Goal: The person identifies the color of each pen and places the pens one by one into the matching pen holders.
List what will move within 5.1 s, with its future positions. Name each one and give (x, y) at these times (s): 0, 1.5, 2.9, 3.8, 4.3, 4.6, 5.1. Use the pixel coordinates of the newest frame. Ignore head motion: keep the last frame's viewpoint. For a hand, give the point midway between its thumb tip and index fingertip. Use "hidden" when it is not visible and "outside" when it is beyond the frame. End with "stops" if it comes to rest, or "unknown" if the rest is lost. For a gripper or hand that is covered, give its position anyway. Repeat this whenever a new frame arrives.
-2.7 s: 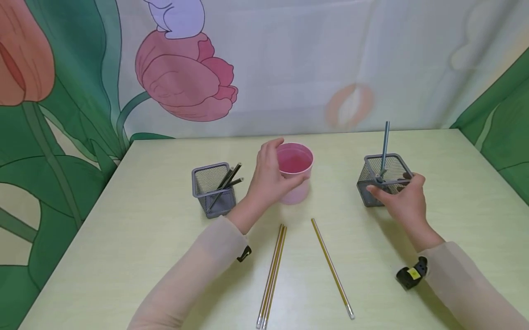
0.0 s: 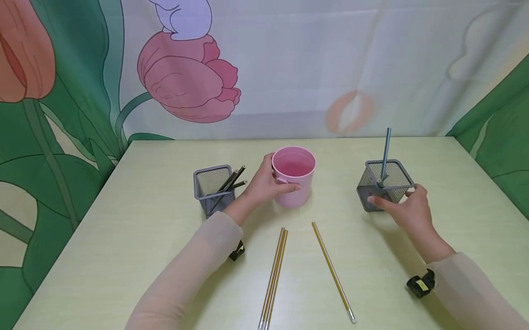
yellow pencil: (334, 272) (334, 272) (332, 274) (345, 270) (344, 252) (346, 229) (346, 207)
right hand: (373, 186) (343, 218) (313, 241) (313, 241) (315, 223) (322, 204) (329, 189)

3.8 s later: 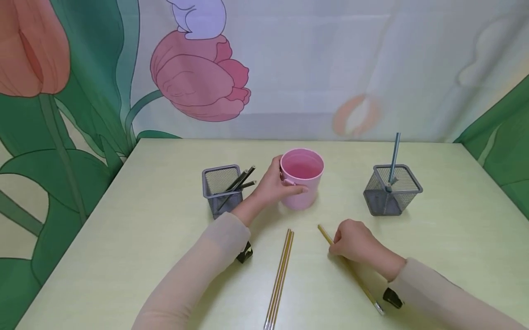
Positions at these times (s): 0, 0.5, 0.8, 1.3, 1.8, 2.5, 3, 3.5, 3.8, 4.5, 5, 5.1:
yellow pencil: (351, 270) (351, 252) (354, 229) (355, 207) (353, 191) (364, 154) (347, 153) (336, 163) (329, 168) (318, 174) (313, 175) (313, 175)
right hand: (320, 241) (324, 223) (331, 204) (339, 189) (342, 178) (356, 154) (340, 154) (332, 160) (327, 164) (325, 165) stops

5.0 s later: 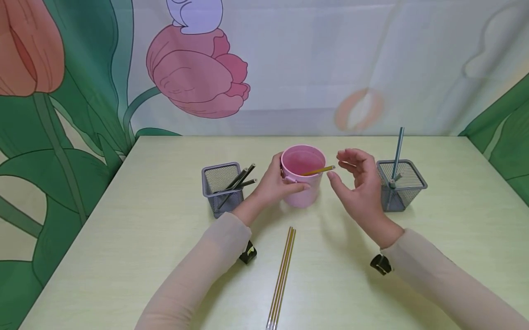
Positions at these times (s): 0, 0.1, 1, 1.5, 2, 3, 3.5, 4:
right hand: (324, 162) (324, 163) (324, 169) (322, 178) (316, 188) (299, 212) (293, 230) (288, 240)

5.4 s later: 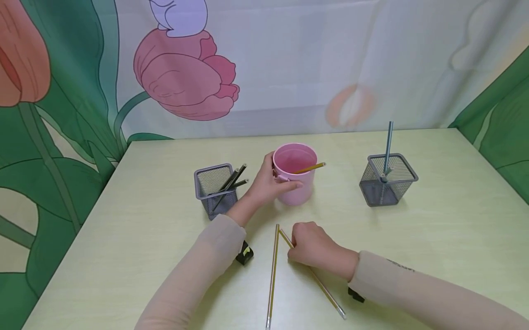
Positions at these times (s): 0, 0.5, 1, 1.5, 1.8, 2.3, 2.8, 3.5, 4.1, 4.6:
yellow pencil: (312, 273) (315, 271) (319, 265) (322, 262) (325, 261) (326, 252) (326, 241) (327, 225) (326, 207) (325, 192)
right hand: (287, 242) (286, 243) (291, 237) (293, 232) (296, 230) (298, 222) (301, 216) (306, 204) (308, 191) (311, 179)

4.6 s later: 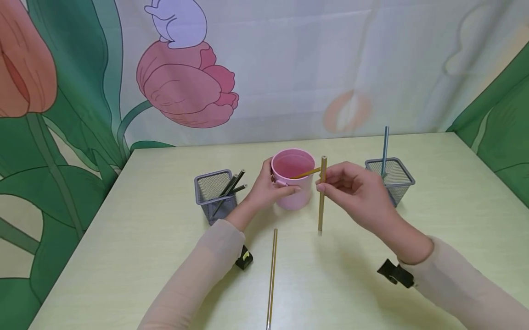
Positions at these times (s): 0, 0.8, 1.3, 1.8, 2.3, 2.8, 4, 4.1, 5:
yellow pencil: (322, 195) (324, 172) (323, 153) (318, 151) (312, 150) (305, 158) (301, 169) (301, 169) (278, 162)
right hand: (308, 183) (316, 165) (316, 151) (311, 147) (305, 146) (295, 152) (291, 160) (291, 161) (290, 165)

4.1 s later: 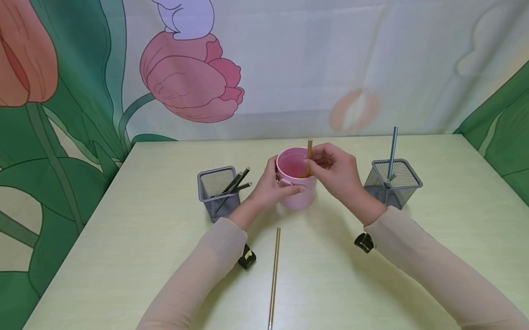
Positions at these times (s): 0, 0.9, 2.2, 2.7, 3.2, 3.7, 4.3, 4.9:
yellow pencil: (308, 169) (285, 160) stops
right hand: (297, 160) (296, 163) (304, 160) (305, 168) (312, 169) (312, 176) (304, 190) (293, 204)

